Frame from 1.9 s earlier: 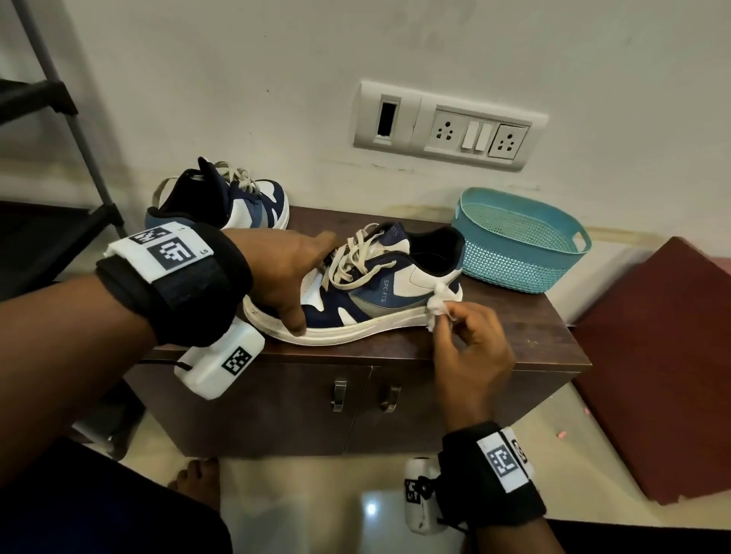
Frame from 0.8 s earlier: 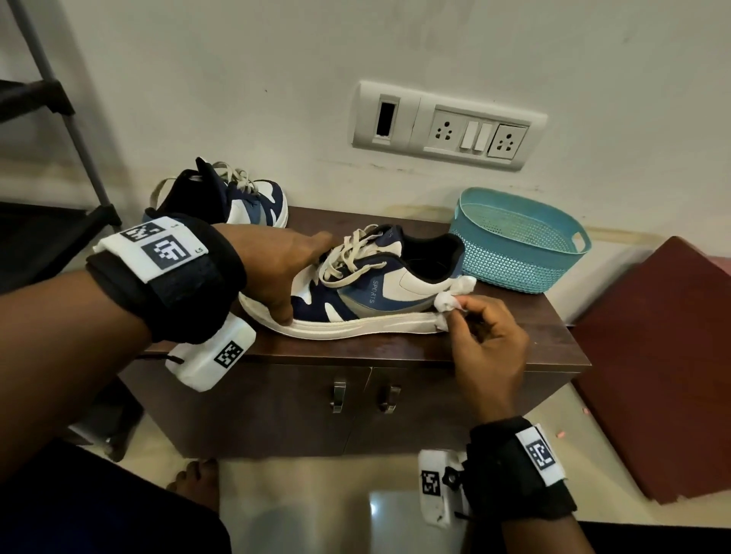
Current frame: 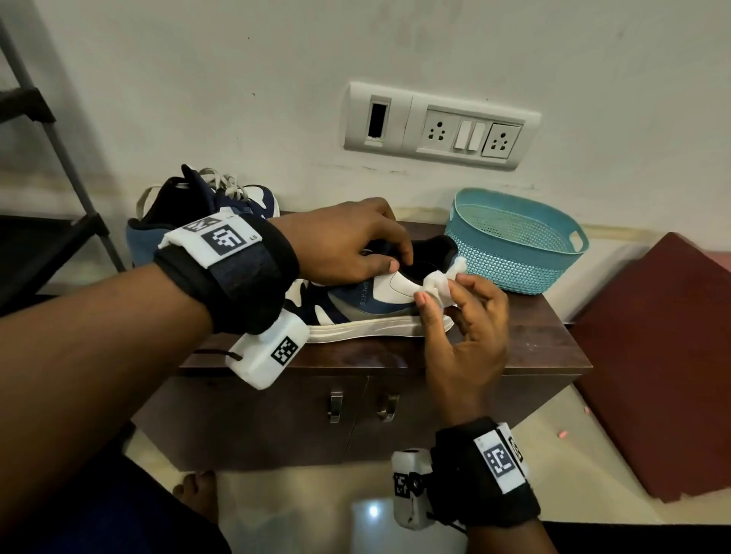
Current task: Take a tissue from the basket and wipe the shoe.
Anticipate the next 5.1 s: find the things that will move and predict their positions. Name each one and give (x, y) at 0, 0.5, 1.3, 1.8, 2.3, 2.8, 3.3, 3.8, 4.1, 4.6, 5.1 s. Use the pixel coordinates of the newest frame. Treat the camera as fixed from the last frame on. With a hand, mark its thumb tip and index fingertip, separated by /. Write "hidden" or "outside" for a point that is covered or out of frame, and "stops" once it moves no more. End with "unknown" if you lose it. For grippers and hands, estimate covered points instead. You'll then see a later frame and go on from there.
crumpled white tissue: (442, 283) (443, 285) (442, 285) (447, 283) (355, 302) (425, 285) (441, 298) (407, 308) (427, 302) (317, 325) (386, 274)
left hand: (399, 265)/(413, 263) (401, 266)/(398, 260) (393, 255)/(403, 269) (391, 256)/(402, 270) (393, 256)/(403, 268) (391, 256)/(401, 268) (391, 254)/(399, 267) (390, 252)/(399, 264) (391, 253)/(400, 263) (387, 252)/(397, 262) (388, 253)/(394, 264)
right hand: (428, 298)/(444, 281) (444, 292)/(456, 274) (449, 286)/(452, 272) (453, 278)/(458, 266) (373, 312)/(364, 299) (429, 305)/(418, 294) (446, 299)/(443, 293) (408, 313)/(403, 304) (422, 306)/(421, 296) (331, 350)/(321, 343) (391, 294)/(389, 281)

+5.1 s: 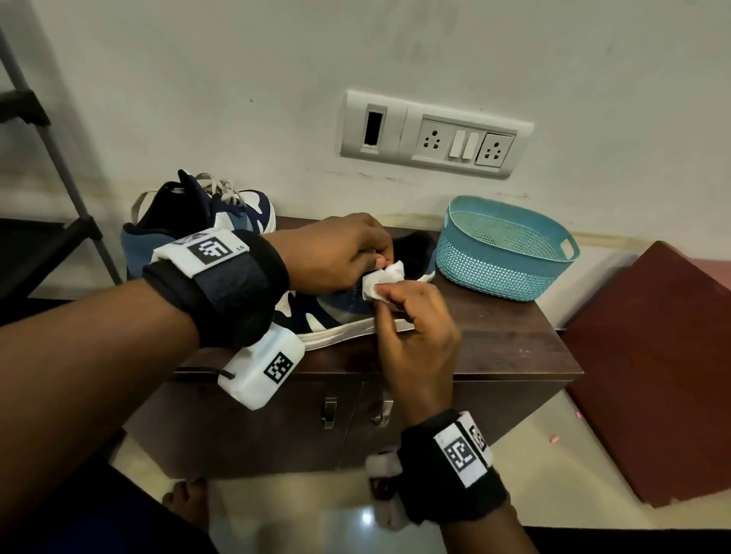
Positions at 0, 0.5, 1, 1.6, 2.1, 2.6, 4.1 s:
crumpled white tissue: (382, 281) (435, 293) (424, 309) (436, 306) (416, 304) (445, 279) (448, 292)
right hand: (386, 301)/(384, 287) (439, 298)/(437, 285) (426, 310)/(428, 298) (443, 312)/(438, 299) (421, 306)/(421, 294) (449, 276)/(455, 261) (451, 294)/(456, 282)

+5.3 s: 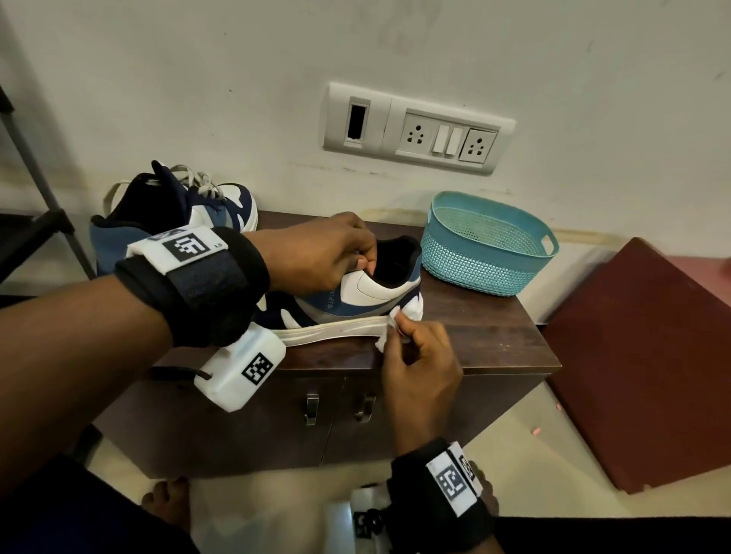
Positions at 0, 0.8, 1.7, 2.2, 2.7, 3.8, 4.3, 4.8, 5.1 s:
navy and white sneaker: (328, 299) (328, 297) (329, 297) (329, 298) (328, 298) (329, 299) (320, 293) (306, 284) (306, 283)
crumpled white tissue: (395, 322) (397, 308) (425, 279) (426, 264) (418, 269) (425, 300) (353, 333) (292, 331) (308, 313)
left hand: (364, 265)/(372, 278) (365, 262)/(373, 273) (367, 263)/(375, 275) (368, 264)/(375, 276) (366, 263)/(375, 276) (367, 264)/(373, 277) (344, 240)/(360, 224) (231, 325)/(272, 235) (240, 331)/(277, 238)
right hand: (396, 329)/(394, 314) (395, 324)/(384, 314) (423, 272)/(426, 263) (427, 261)/(427, 250) (422, 271)/(420, 258) (427, 308)/(423, 305) (360, 339)/(352, 332) (293, 343)/(283, 326) (317, 325)/(306, 311)

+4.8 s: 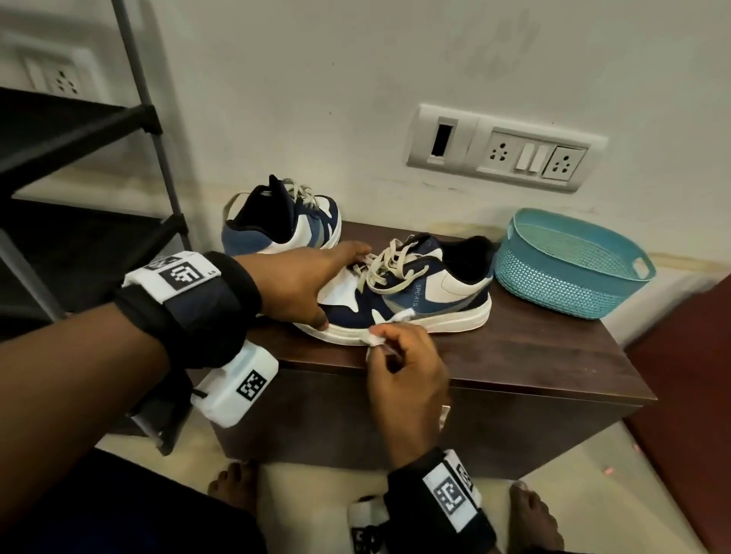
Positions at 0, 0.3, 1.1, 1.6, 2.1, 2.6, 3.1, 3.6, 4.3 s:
navy and white sneaker: (394, 291) (390, 289) (407, 296) (457, 295) (467, 302) (453, 260) (476, 277) (449, 270) (370, 274)
navy and white sneaker: (282, 226) (282, 226) (282, 226) (282, 226) (282, 226) (282, 226) (282, 226) (282, 226) (286, 258)
crumpled white tissue: (380, 334) (395, 319) (388, 385) (618, 270) (609, 215) (658, 196) (629, 206) (472, 287) (411, 297)
left hand: (327, 324)/(366, 244) (334, 329)/(369, 247) (361, 337)/(397, 263) (455, 224)/(461, 211) (458, 240)/(442, 235) (419, 184)/(411, 185) (451, 210)/(450, 222) (263, 212)/(223, 188) (275, 225)/(252, 237)
right hand: (379, 345)/(373, 328) (402, 331)/(395, 316) (393, 380)/(385, 371) (623, 270)/(621, 252) (616, 207)/(615, 194) (664, 185)/(671, 177) (635, 200)/(640, 191) (444, 236)/(457, 273) (405, 252)/(420, 277)

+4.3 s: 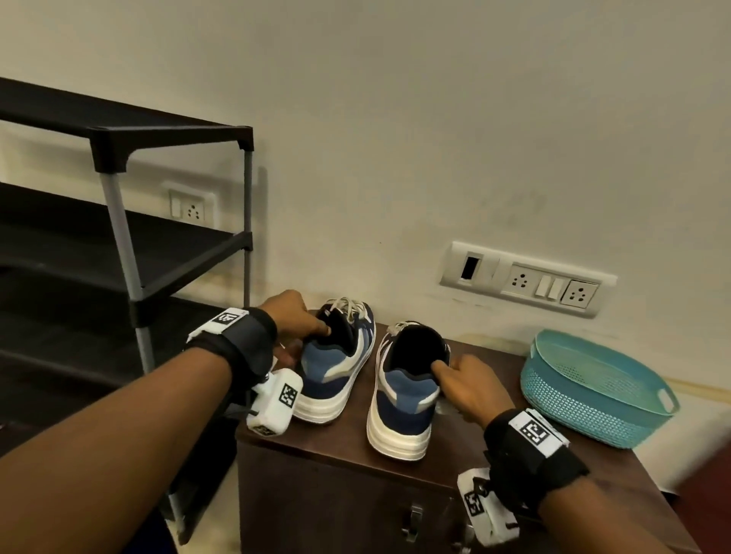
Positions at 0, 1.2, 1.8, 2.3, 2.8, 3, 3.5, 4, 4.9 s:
navy and white sneaker: (408, 386) (342, 342) stops
navy and white sneaker: (336, 360) (448, 341) (485, 424) (473, 423) (467, 408) (462, 403) (452, 404) (436, 394) (432, 388)
crumpled white tissue: (441, 407) (528, 360) (574, 441) (500, 425) (489, 407) (440, 424) (448, 439) (452, 400) (404, 402)
left hand: (331, 332)/(311, 340) (392, 315)/(393, 326) (457, 372)/(432, 370) (483, 441)/(474, 428) (432, 400)/(435, 409) (427, 398)/(430, 404) (428, 396)/(434, 404) (420, 377)/(433, 378) (428, 337)/(442, 376)
right hand: (436, 364)/(450, 390) (528, 347)/(532, 368) (581, 436)/(577, 422) (507, 433)/(512, 421) (488, 425)/(506, 401) (449, 435)/(449, 415) (447, 430)/(460, 417) (460, 394)/(457, 379) (420, 417)/(409, 412)

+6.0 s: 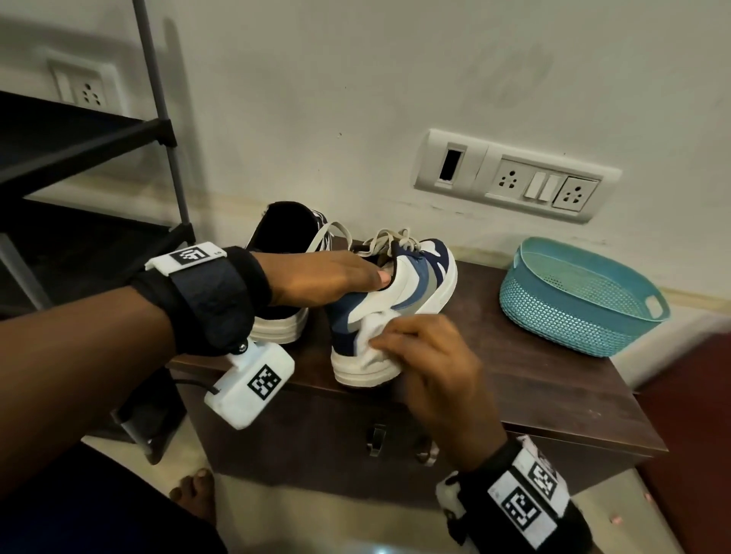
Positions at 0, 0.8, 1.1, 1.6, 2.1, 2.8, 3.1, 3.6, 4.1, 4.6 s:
navy and white sneaker: (391, 300) (390, 305) (389, 304) (389, 306) (388, 307) (393, 312) (405, 328) (417, 347) stops
crumpled white tissue: (372, 336) (410, 328) (415, 345) (400, 325) (376, 334) (378, 359) (372, 408) (471, 333) (452, 321) (429, 315)
left hand: (390, 276)/(400, 299) (390, 281)/(399, 300) (388, 279)/(399, 295) (387, 281)/(398, 300) (381, 289)/(405, 295) (399, 296)/(403, 308) (409, 327)/(397, 341) (415, 344)/(438, 347) (407, 350)/(419, 338) (410, 348)/(418, 335)
right hand: (401, 342)/(382, 340) (432, 341)/(419, 330) (431, 354)/(419, 343) (405, 342)/(397, 331) (392, 361)/(376, 356) (399, 384)/(381, 379) (386, 415)/(367, 412) (476, 336)/(488, 317) (456, 339)/(461, 322) (453, 332)/(443, 316)

